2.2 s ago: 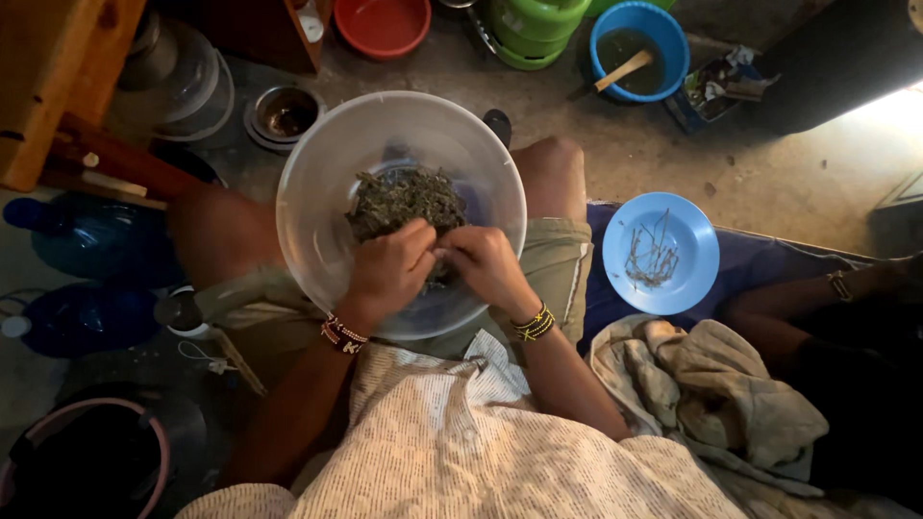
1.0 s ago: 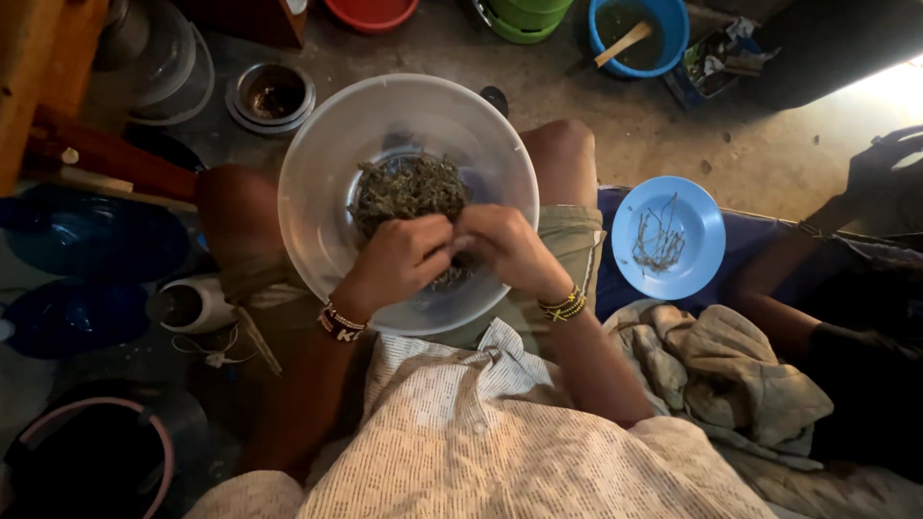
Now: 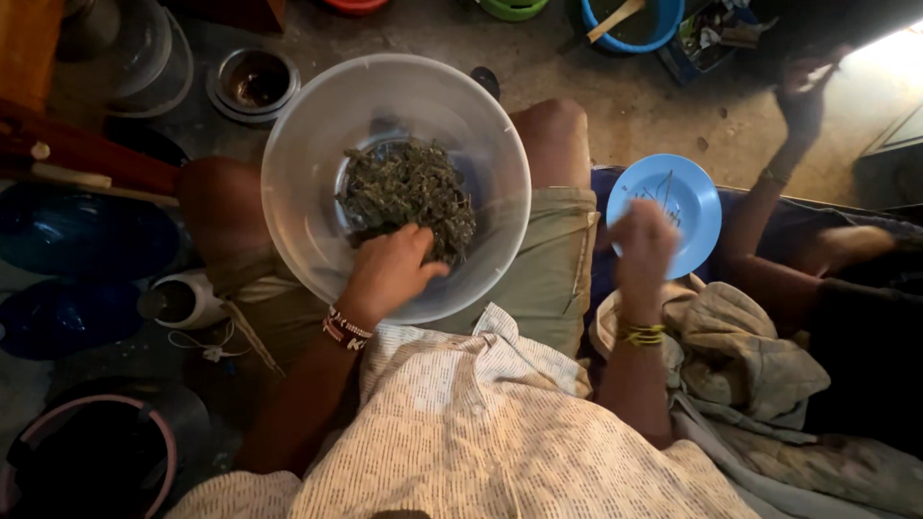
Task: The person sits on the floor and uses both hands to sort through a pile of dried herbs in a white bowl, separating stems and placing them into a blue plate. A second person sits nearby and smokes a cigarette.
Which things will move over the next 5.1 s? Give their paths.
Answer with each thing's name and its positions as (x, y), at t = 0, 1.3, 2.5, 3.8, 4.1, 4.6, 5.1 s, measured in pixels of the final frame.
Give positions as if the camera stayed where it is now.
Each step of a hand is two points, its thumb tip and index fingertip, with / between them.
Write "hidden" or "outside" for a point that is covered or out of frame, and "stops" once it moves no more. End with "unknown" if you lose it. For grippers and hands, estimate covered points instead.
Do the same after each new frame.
thin dried herb stem: hidden (401, 202) (411, 213) (410, 216) (410, 244) (405, 213) (410, 206)
left hand: (445, 265)/(423, 257) (379, 183)/(378, 187) (409, 200)/(405, 202) (411, 203)/(407, 213) (363, 171)/(361, 199) (399, 192)/(398, 206) (406, 197)/(403, 207)
right hand: (637, 205)/(618, 213) (433, 236)/(441, 230) (416, 231)/(433, 229) (411, 227)/(431, 235) (421, 253)/(445, 260) (411, 230)/(421, 207) (415, 219)/(422, 222)

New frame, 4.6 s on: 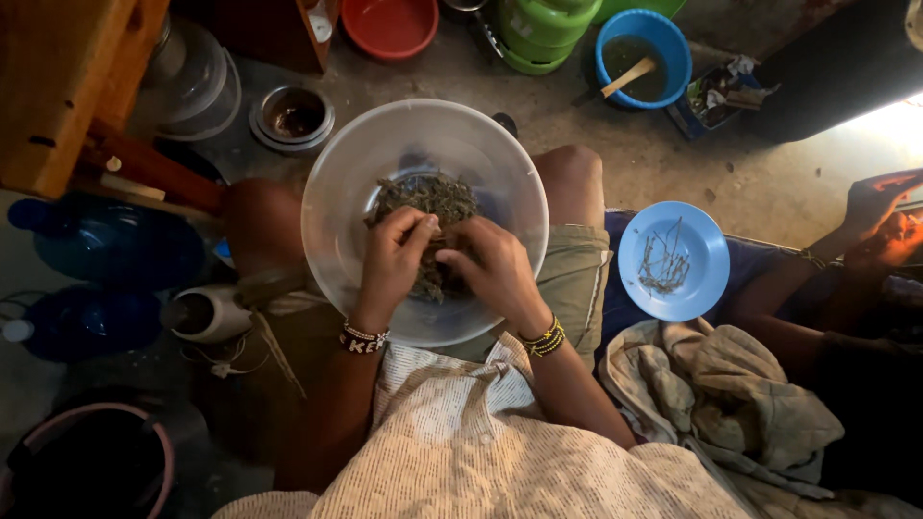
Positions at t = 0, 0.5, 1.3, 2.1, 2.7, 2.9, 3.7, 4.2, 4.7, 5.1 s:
thin dried herb stem: (437, 239) (441, 233) (437, 232) (493, 247) (603, 240) hidden hidden hidden hidden hidden
thin dried herb stem: hidden hidden hidden hidden hidden (459, 254) (487, 233) (509, 236) (462, 262) (663, 250)
left hand: (432, 220)/(430, 233) (438, 225)/(434, 234) (426, 218)/(437, 215) (469, 258)/(474, 255) (453, 261)/(448, 256) (455, 263)/(450, 254) (469, 234)/(468, 229) (425, 242)/(420, 255) (453, 265)/(446, 272) (402, 241)/(408, 232)
right hand: (442, 255)/(452, 235) (445, 246)/(451, 249) (446, 258)/(450, 248) (519, 241)/(521, 238) (598, 248)/(603, 238) (480, 261)/(482, 245) (484, 238)/(482, 241) (535, 209)/(526, 222) (472, 263)/(477, 261) (676, 233)/(680, 230)

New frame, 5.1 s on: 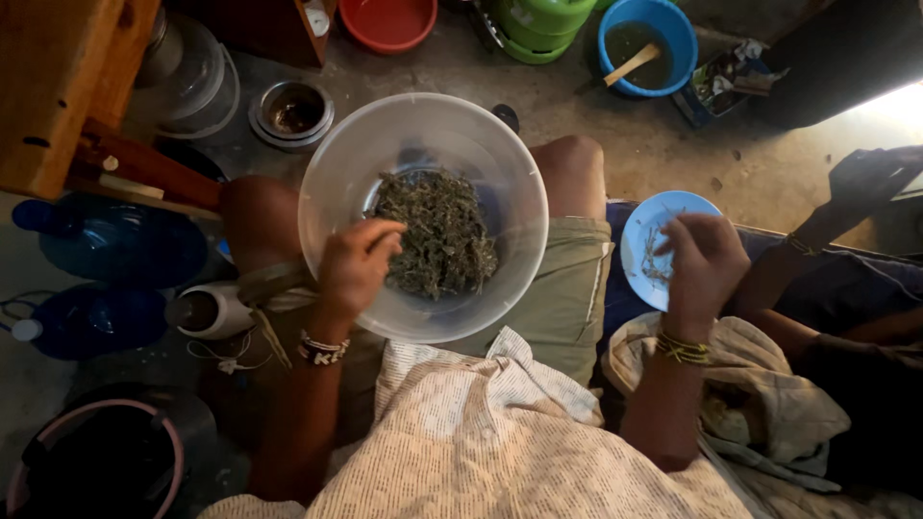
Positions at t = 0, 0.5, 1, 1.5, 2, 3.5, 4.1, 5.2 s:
thin dried herb stem: (660, 241) (639, 240) hidden hidden hidden hidden hidden hidden
thin dried herb stem: hidden hidden hidden (443, 260) (467, 242) (438, 253) (446, 253) (445, 233)
left hand: (394, 235)/(400, 227) (404, 234)/(405, 237) (442, 257)/(442, 256) (439, 258)/(438, 261) (397, 241)/(394, 236) (431, 245)/(426, 248) (436, 249)/(437, 258) (442, 230)/(437, 238)
right hand: (673, 222)/(678, 219) (645, 242)/(649, 246) (509, 263)/(512, 244) (450, 267)/(452, 258) (487, 243)/(488, 236) (447, 257)/(454, 258) (444, 262)/(455, 266) (455, 232)/(461, 234)

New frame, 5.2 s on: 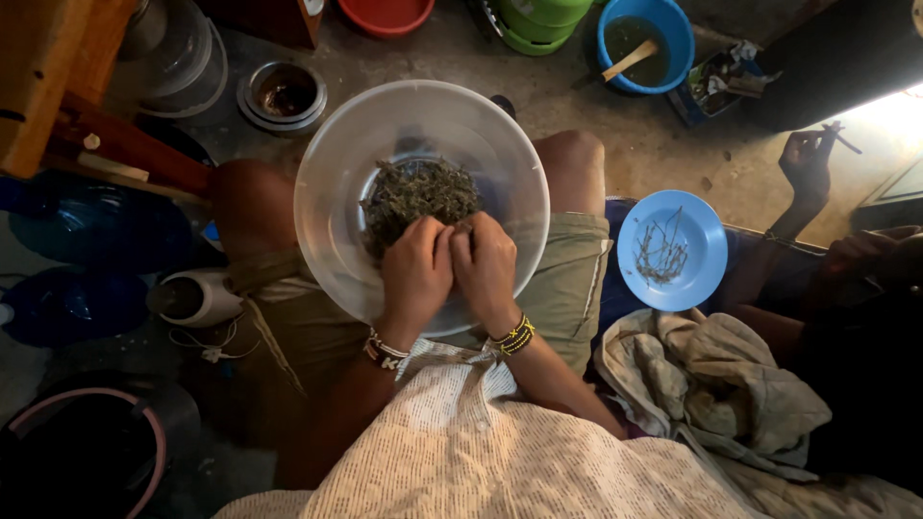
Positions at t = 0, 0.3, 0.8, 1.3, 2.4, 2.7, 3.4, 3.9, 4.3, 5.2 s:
thin dried herb stem: (451, 231) (464, 214) (442, 250) (450, 232) (455, 247) (452, 254) (522, 231) (449, 254) (462, 254) (475, 248)
left hand: (449, 228)/(444, 236) (440, 233)/(438, 245) (443, 248)/(436, 260) (447, 237)/(452, 253) (453, 251)/(450, 260) (450, 262)/(440, 264) (434, 261)/(429, 280) (435, 248)/(434, 268) (453, 257)/(447, 273) (458, 253)/(455, 266)
right hand: (461, 230)/(467, 233) (485, 197)/(489, 227) (451, 258)/(452, 251) (456, 227)/(455, 242) (462, 246)/(460, 254) (459, 262)/(459, 260) (580, 186)/(571, 187) (463, 255)/(458, 259) (501, 204)/(495, 217) (534, 207)/(523, 210)

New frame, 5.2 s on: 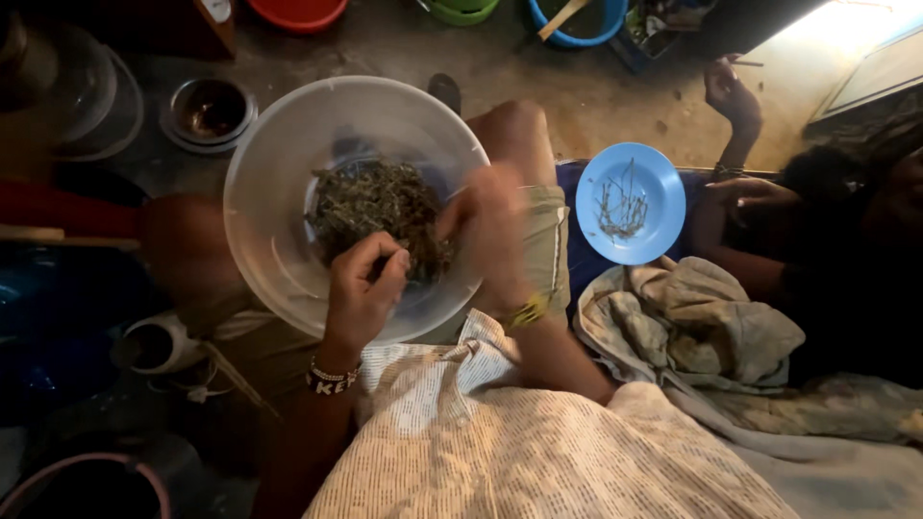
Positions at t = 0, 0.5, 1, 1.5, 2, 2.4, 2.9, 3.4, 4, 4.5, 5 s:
thin dried herb stem: (423, 242) (617, 240) hidden hidden hidden hidden hidden hidden hidden hidden hidden
leafy dried herb sprig: hidden hidden hidden hidden hidden (389, 244) (377, 228) (370, 232) (379, 220) (382, 201) (389, 234)
left hand: (405, 251)/(405, 265) (380, 238)/(379, 232) (438, 248)/(425, 239) (427, 230)/(421, 226) (426, 260)/(409, 253) (380, 238)/(379, 228) (355, 222)/(348, 221) (352, 212)/(353, 219) (365, 207)/(363, 207) (344, 208)/(346, 203) (381, 234)/(387, 239)
right hand: (476, 189)/(466, 195) (622, 231)/(632, 224) (558, 381)/(547, 338) (445, 276)/(447, 188) (432, 263)/(421, 242) (400, 258)/(401, 225) (412, 259)/(399, 229) (399, 234)/(399, 192) (401, 229)/(397, 223) (411, 220)/(413, 214) (412, 247)/(403, 238)

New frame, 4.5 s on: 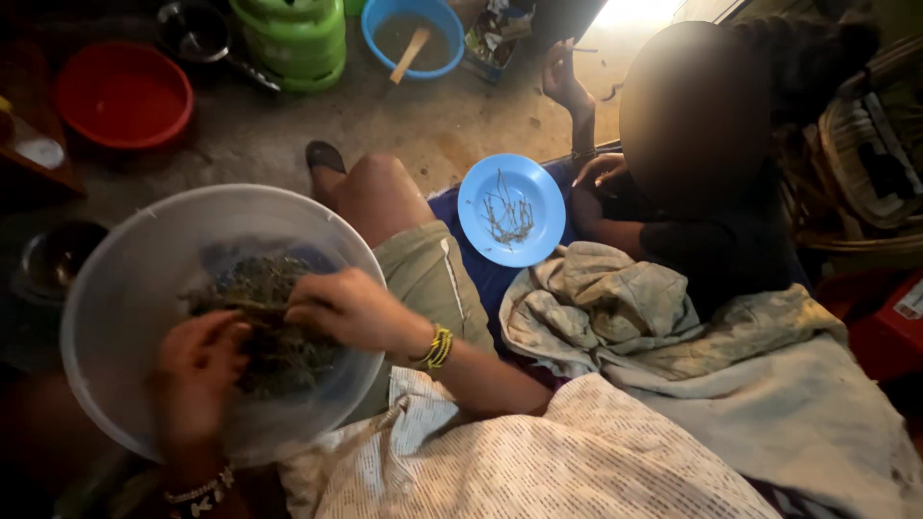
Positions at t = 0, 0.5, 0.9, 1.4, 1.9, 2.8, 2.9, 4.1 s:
leafy dried herb sprig: (263, 308) (287, 333) (297, 294) (307, 325) (283, 311) (303, 288) (292, 292) (280, 326)
left hand: (229, 328)/(230, 319) (279, 335)/(290, 336) (229, 350)/(223, 324) (296, 327)/(299, 320) (232, 336)/(217, 326) (234, 361)/(233, 357) (222, 361)/(215, 366) (266, 338)/(250, 294)
right hand: (293, 320)/(295, 313) (315, 337)/(302, 331) (322, 293)/(322, 296) (311, 327)/(318, 331) (326, 304)/(338, 313) (343, 284)/(342, 288) (341, 288)/(339, 288) (286, 315)/(280, 325)

